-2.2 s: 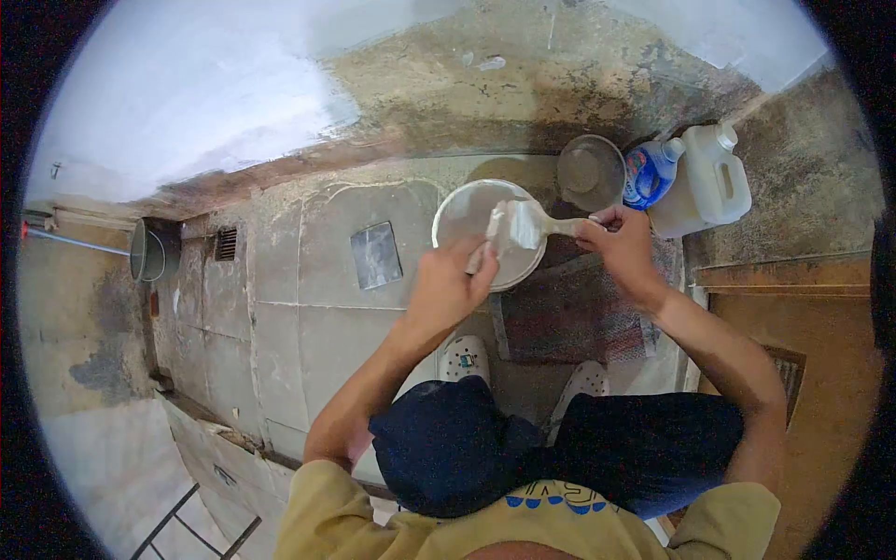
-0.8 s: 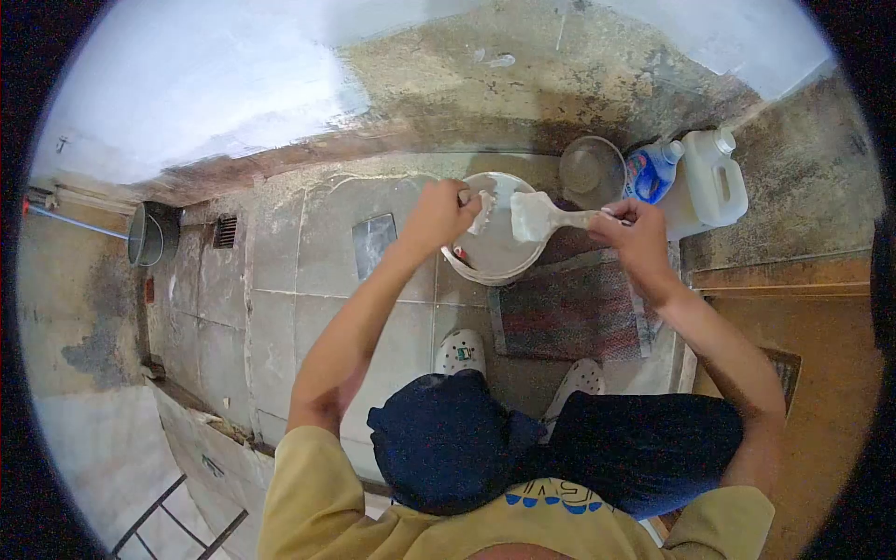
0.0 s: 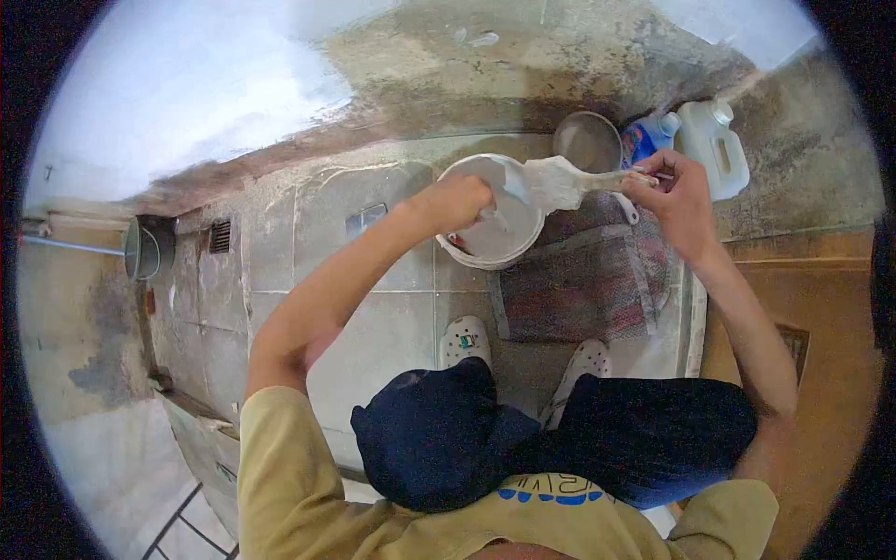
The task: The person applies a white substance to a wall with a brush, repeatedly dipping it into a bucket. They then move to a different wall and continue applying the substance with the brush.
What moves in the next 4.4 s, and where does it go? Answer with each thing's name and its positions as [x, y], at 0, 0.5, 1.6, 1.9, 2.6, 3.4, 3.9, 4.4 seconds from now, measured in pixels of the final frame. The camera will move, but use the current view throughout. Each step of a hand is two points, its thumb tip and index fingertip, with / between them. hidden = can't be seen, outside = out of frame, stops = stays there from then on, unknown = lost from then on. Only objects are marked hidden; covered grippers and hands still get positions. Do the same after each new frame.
wide paintbrush coated in white: [575, 182] [586, 171] [482, 228] [442, 221] [443, 211] [405, 217] [354, 246] [425, 208]
left hand: [475, 216]/[486, 203] [493, 227]/[483, 218] [475, 248]/[491, 256] [421, 252]/[429, 263] [420, 216]/[397, 236] [382, 216]/[352, 231] [332, 254]/[314, 270] [383, 219]/[395, 198]
right hand: [626, 180]/[637, 174] [635, 169]/[644, 162] [499, 300]/[480, 274] [528, 249]/[536, 209] [538, 211]/[539, 212] [531, 212]/[533, 214] stops

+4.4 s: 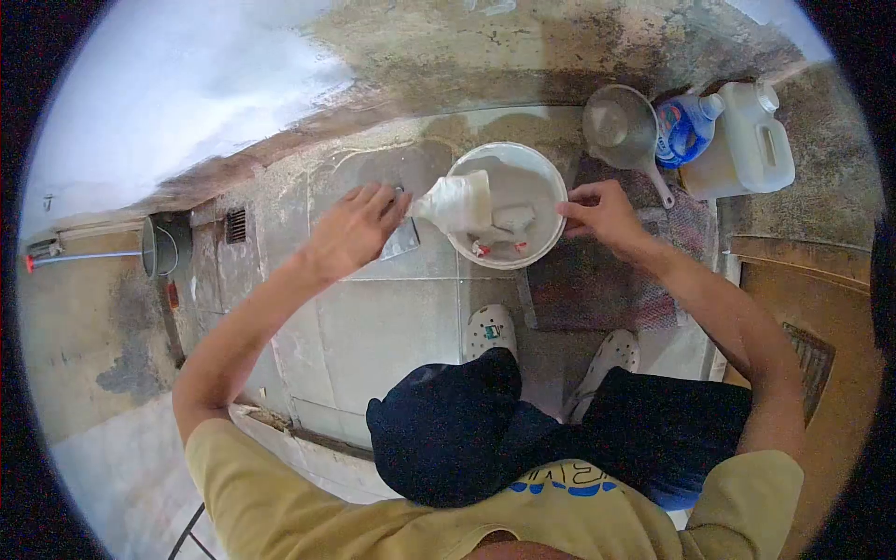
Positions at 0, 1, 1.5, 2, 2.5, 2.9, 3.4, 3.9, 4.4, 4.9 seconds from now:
wide paintbrush coated in white: [441, 204] [414, 228] [408, 237] [402, 244] [376, 267] [338, 274] hidden hidden hidden hidden
left hand: [395, 220]/[407, 195] [378, 252]/[382, 231] [372, 258]/[375, 240] [368, 268]/[370, 251] [345, 287]/[348, 273] [311, 309]/[306, 297] unknown
right hand: [560, 203]/[561, 203] [555, 204]/[559, 206] [551, 208]/[556, 210] [550, 209]/[554, 210] [552, 208]/[556, 209] [566, 202]/[574, 204] [767, 465]/[758, 459] outside outside outside

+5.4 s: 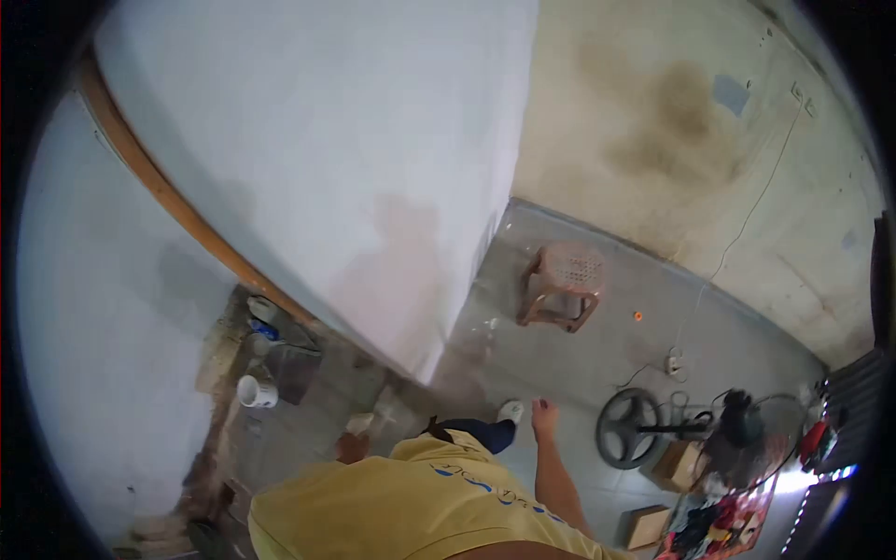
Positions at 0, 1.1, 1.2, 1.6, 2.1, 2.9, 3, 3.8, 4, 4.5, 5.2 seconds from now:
wide paintbrush coated in white: [360, 424] [592, 281] [599, 272] [632, 221] [719, 109] [725, 177] [729, 191] [774, 243] [757, 256] [770, 247] [791, 283]
left hand: [367, 429]/[349, 431] [601, 292]/[581, 297] [607, 282]/[589, 287] [640, 228]/[627, 233] [718, 119]/[714, 116] [731, 188]/[727, 192] [734, 199]/[730, 203] [779, 256]/[775, 262] [762, 269]/[762, 271] [773, 256]/[774, 259] [791, 285]/[790, 289]
right hand: [534, 396]/[539, 395] [691, 319]/[688, 323] [695, 321]/[692, 325] [716, 318]/[714, 323] [755, 315]/[756, 322] [751, 346]/[754, 349] [760, 354]/[761, 360] [785, 293]/[784, 296] [781, 296]/[781, 297] [785, 307]/[784, 310] [811, 287]/[807, 290]

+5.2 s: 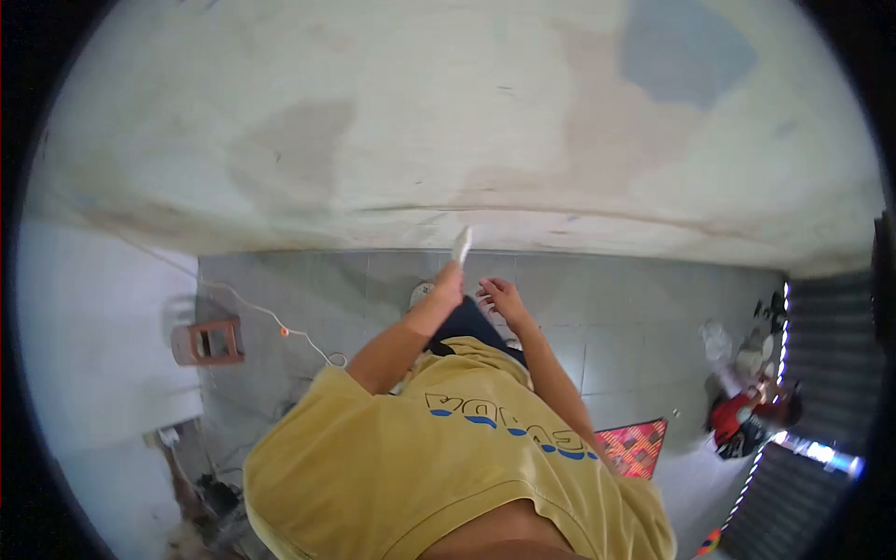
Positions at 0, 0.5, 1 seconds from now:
wide paintbrush coated in white: [461, 249] [632, 264] [725, 287]
left hand: [453, 258]/[462, 263] [629, 272]/[633, 279] [684, 279]/[679, 288]
right hand: [484, 277]/[480, 280] [636, 292]/[629, 293] [730, 304]/[726, 305]

